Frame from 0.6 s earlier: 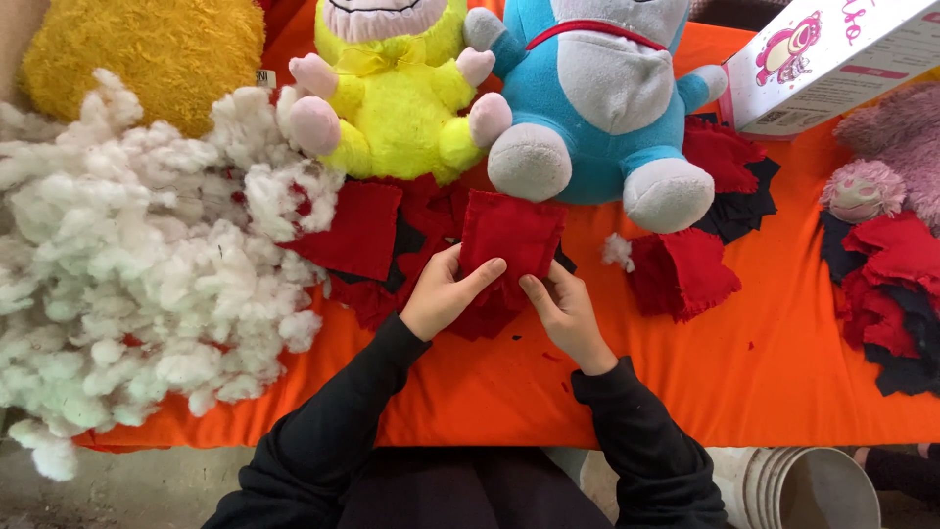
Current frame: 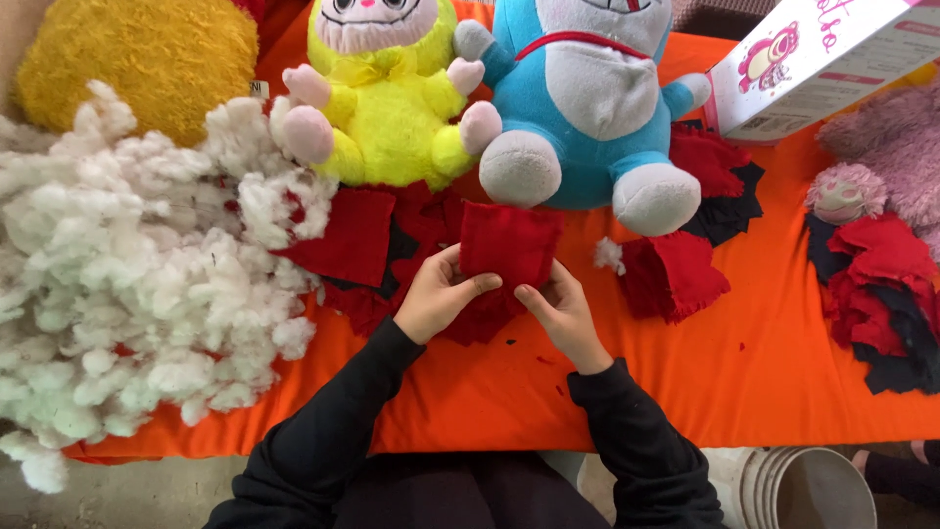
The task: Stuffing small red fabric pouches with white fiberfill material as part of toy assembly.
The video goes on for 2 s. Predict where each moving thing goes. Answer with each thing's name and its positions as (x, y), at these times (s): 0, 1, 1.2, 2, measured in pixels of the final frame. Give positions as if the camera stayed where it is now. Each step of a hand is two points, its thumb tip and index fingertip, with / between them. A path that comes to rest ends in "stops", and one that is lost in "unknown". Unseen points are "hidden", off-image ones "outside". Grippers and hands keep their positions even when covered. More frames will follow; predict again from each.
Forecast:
small red fabric pouch: (508, 245) (518, 260) (522, 267) (525, 245)
left hand: (502, 276)/(497, 260) (513, 287)/(506, 267) (522, 306)/(515, 273) (512, 280)/(504, 260)

